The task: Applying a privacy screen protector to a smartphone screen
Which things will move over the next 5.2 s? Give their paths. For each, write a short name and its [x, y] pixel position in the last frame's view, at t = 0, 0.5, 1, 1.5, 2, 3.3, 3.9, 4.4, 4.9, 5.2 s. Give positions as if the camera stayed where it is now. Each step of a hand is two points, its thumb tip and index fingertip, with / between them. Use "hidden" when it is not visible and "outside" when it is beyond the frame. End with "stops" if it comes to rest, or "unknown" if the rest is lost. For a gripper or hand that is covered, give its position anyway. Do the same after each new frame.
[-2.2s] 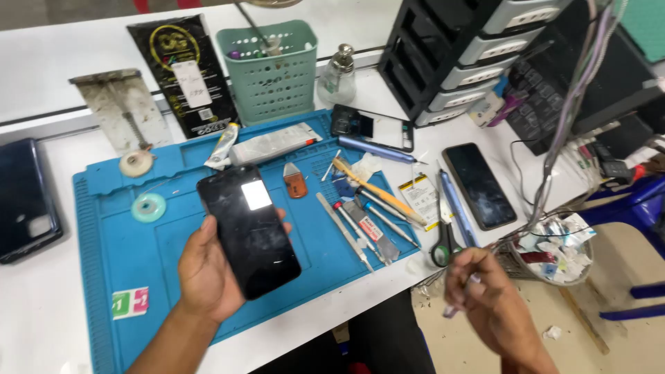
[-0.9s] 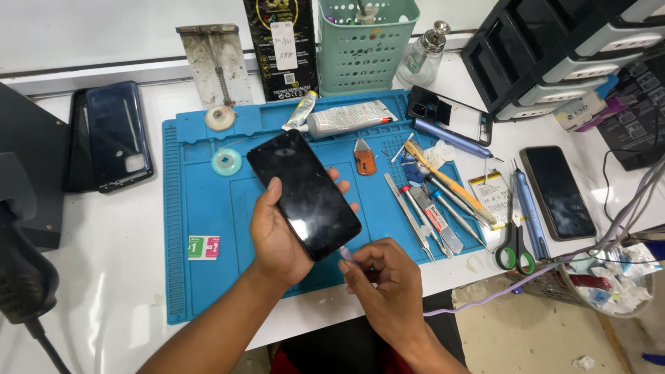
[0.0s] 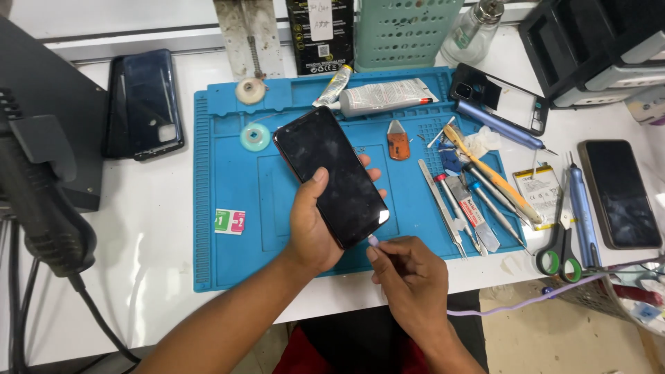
black smartphone with red frame: [331, 177] [332, 184] [330, 184] [334, 182] [335, 181] [332, 183] [331, 172] [339, 179] [343, 189] [348, 192]
lavender charging cable: [523, 303] [522, 303] [525, 297] [530, 297] [540, 292] [529, 290] [550, 290] [553, 287] [565, 288] [574, 292]
left hand: [322, 169]/[356, 157] [325, 174]/[356, 162] [322, 173]/[360, 167] [326, 172]/[366, 168] [317, 166]/[359, 159] [314, 169]/[356, 159] [334, 178]/[360, 151] [326, 174]/[376, 173] [302, 159]/[360, 152] [312, 158]/[362, 150]
right hand: [373, 251]/[376, 251] [373, 255]/[376, 252] [373, 254]/[377, 253] [372, 256]/[377, 252] [382, 260]/[381, 246] [377, 248]/[365, 248] [383, 245]/[374, 249] [377, 254]/[369, 260] [375, 268]/[365, 265] [373, 269]/[362, 268]

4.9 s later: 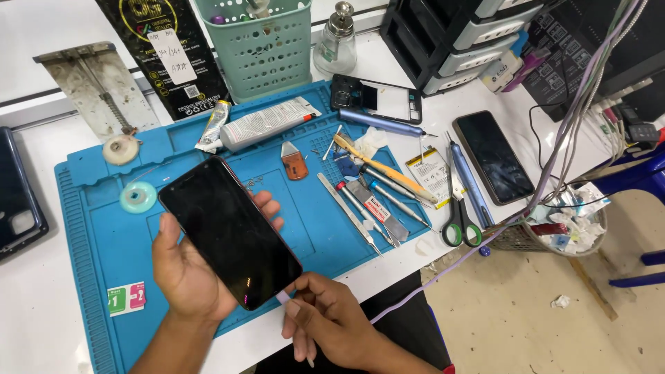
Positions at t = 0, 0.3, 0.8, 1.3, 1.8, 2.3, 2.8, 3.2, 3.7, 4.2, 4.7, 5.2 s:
black smartphone with red frame: [230, 233] [235, 235] [232, 237] [227, 238] [227, 239] [234, 237] [234, 237] [229, 239] [226, 240] [199, 227] [246, 248] [257, 261]
lavender charging cable: [457, 263] [465, 264] [460, 264] [445, 272] [445, 267] [460, 260] [456, 262] [431, 279] [423, 281] [429, 280] [464, 266] hidden
left hand: [166, 219]/[244, 188] [176, 215]/[244, 187] [182, 215]/[237, 185] [178, 220]/[238, 194] [189, 231]/[241, 194] [213, 221]/[242, 191] [215, 221]/[242, 191] [185, 229]/[240, 192] [174, 227]/[239, 193] [138, 217]/[204, 188] [229, 232]/[271, 216] [242, 243]/[262, 263]
right hand: [289, 300]/[281, 300] [286, 303]/[279, 303] [282, 305]/[278, 308] [282, 305]/[280, 311] [285, 306]/[274, 294] [287, 305]/[281, 298] [288, 304]/[284, 297] [287, 303]/[279, 292] [287, 301]/[278, 292] [306, 322]/[299, 282] [466, 302]/[460, 294] [431, 308]/[430, 291]

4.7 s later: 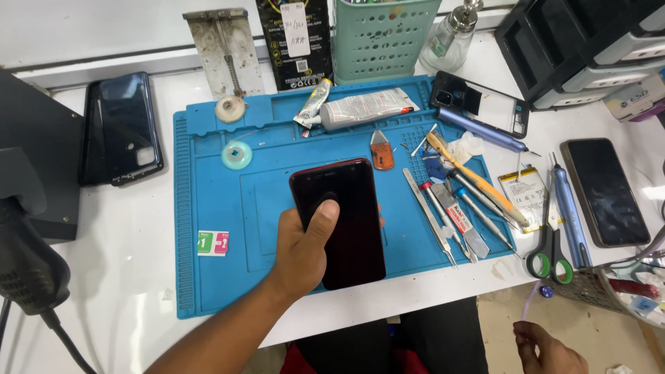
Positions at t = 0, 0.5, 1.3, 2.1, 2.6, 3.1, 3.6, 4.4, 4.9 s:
black smartphone with red frame: [342, 222] [353, 237] [338, 217] [323, 229] [329, 231] [348, 231] [350, 228] [328, 209] [347, 226]
left hand: [335, 202]/[368, 197] [345, 216]/[353, 240] [329, 197]/[326, 216] [299, 176]/[335, 197] [313, 187]/[340, 198] [345, 237]/[341, 228] [349, 238]/[341, 224] [308, 176]/[327, 171] [351, 201]/[359, 199]
right hand: [524, 337]/[518, 327] [482, 333]/[483, 315] [466, 332]/[476, 314] [466, 332]/[473, 315] [463, 332]/[474, 316] [463, 331]/[474, 313] [464, 331]/[474, 315] [480, 345]/[503, 371] [486, 68]/[498, 10]

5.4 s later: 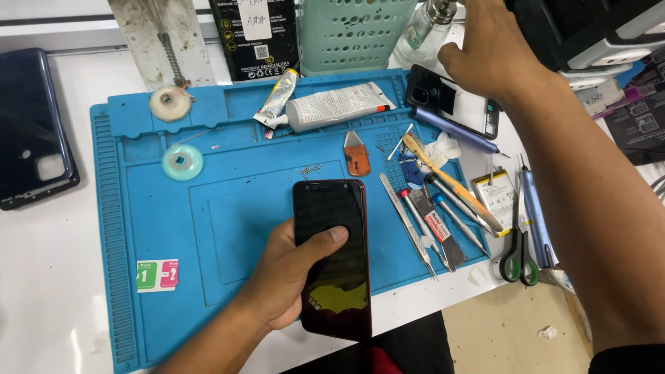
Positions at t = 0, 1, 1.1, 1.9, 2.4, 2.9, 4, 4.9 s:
black smartphone with red frame: [332, 259] [335, 261] [335, 261] [337, 261] [339, 265] stops
left hand: [342, 232]/[349, 221] [345, 236]/[355, 221] [345, 236]/[354, 223] [347, 238]/[354, 219] [351, 241]/[357, 226] [356, 246]/[360, 230] [354, 244]/[359, 230] [351, 241]/[358, 229]
right hand: [451, 49]/outside [439, 59]/outside [439, 62]/outside outside/[575, 23] [459, 117]/[448, 80] [431, 238]/[396, 201] [434, 246]/[395, 197] [443, 263]/[404, 214]

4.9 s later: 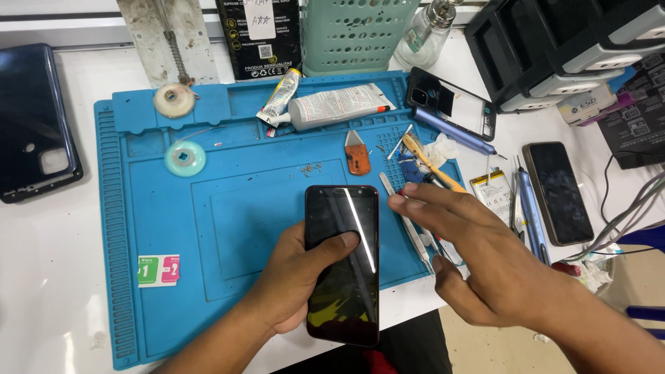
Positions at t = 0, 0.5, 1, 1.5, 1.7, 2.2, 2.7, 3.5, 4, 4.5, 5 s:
black smartphone with red frame: [342, 265] [339, 261] [335, 254] [335, 253] [334, 252] [330, 247] [328, 245] [348, 279] [350, 297] [311, 232] [310, 244]
left hand: [352, 238]/[359, 227] [347, 233]/[355, 218] [343, 226]/[350, 219] [342, 226]/[350, 215] [342, 224]/[347, 218] [337, 218]/[344, 214] [331, 216]/[341, 208] [359, 245]/[368, 234] [371, 280]/[371, 245] [327, 235]/[278, 222] [327, 247]/[269, 228]
right hand: [442, 259]/[405, 210] [430, 282]/[384, 236] [422, 323]/[386, 291] [424, 283]/[381, 247] [420, 304]/[383, 273] [416, 341]/[387, 311] outside/[388, 333] [438, 316]/[401, 280] [461, 213]/[450, 157] [464, 50]/outside [484, 46]/[494, 31]

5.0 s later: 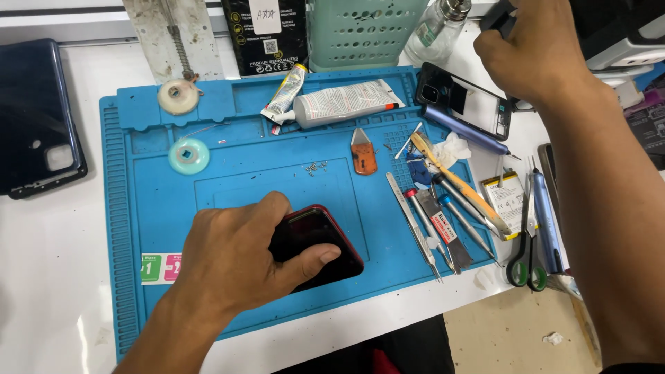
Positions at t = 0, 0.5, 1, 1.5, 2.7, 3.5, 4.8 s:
black smartphone with red frame: [312, 246] [318, 263] [322, 276] [321, 279] [318, 279] [319, 281] [306, 278]
left hand: [329, 251]/[271, 229] [339, 264]/[290, 234] [352, 277]/[294, 258] [352, 277]/[294, 261] [346, 267]/[291, 255] [330, 248]/[289, 253] [319, 227]/[279, 249]
right hand: [499, 41]/[510, 25] [503, 49]/[511, 3] [421, 285]/[381, 245] [406, 293]/[366, 258] [425, 332]/[385, 311] [416, 317]/[374, 288] [419, 328]/[378, 296]

